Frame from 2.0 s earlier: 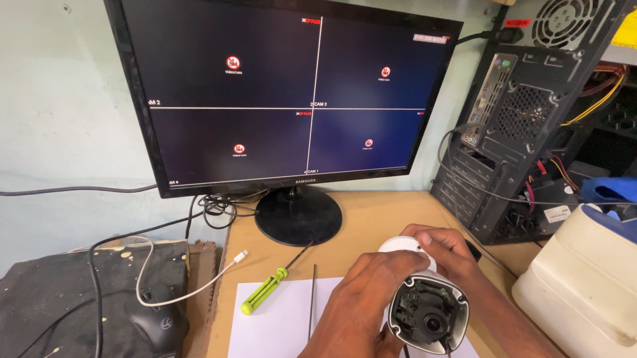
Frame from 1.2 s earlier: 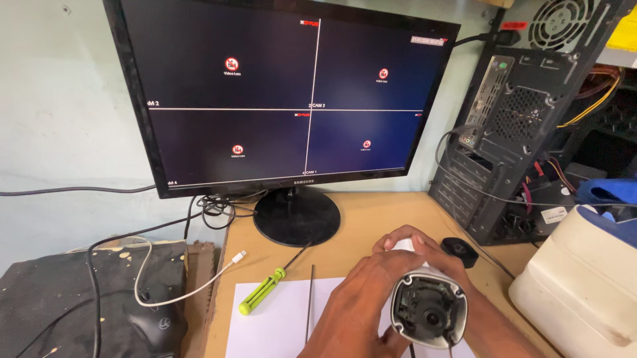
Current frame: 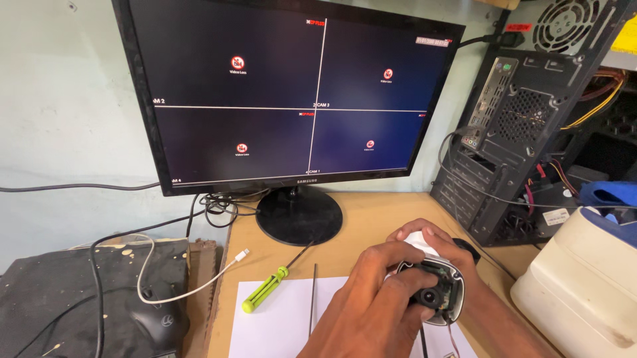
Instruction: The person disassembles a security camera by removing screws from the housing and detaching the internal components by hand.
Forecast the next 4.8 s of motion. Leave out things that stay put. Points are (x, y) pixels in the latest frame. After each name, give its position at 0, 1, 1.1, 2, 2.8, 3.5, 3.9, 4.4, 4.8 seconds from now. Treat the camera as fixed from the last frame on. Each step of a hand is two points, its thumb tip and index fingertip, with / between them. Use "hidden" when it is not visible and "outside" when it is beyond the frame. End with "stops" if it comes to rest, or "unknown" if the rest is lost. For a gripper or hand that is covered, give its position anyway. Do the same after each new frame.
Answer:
white bullet security camera: (430, 278) (434, 285) (434, 285) (437, 280) (438, 281) (437, 283) (452, 289) stops
left hand: (425, 314)/(427, 283) (432, 328)/(434, 285) (435, 328)/(442, 286) (417, 315)/(425, 282) (423, 318)/(427, 275) (430, 324)/(427, 282) (456, 350)/(441, 284) (456, 352)/(435, 279) (462, 352)/(442, 277)

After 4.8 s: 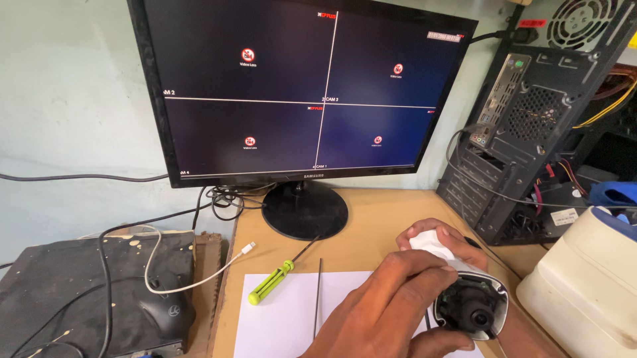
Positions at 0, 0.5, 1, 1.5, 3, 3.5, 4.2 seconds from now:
white bullet security camera: (459, 289) (457, 286) (439, 279) (436, 277) (451, 282) (450, 286) (453, 288)
left hand: (468, 348)/(450, 274) (462, 343)/(450, 283) (421, 318)/(428, 272) (420, 327)/(412, 291) (447, 334)/(432, 291) (446, 343)/(435, 260) (448, 346)/(440, 265)
right hand: (442, 229)/(413, 237) (440, 228)/(414, 237) (430, 229)/(406, 237) (426, 231)/(403, 240) (428, 232)/(405, 243) stops

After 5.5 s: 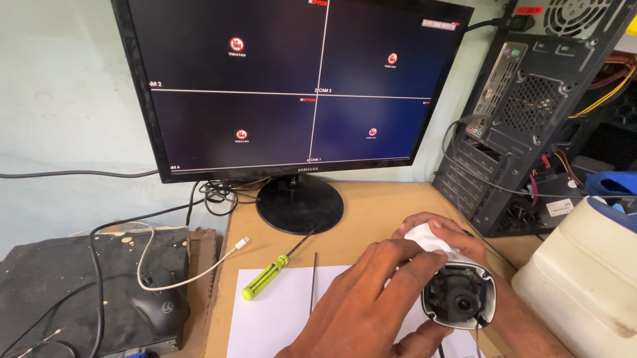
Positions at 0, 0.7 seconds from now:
left hand: (446, 336)/(439, 259) (459, 351)/(441, 259)

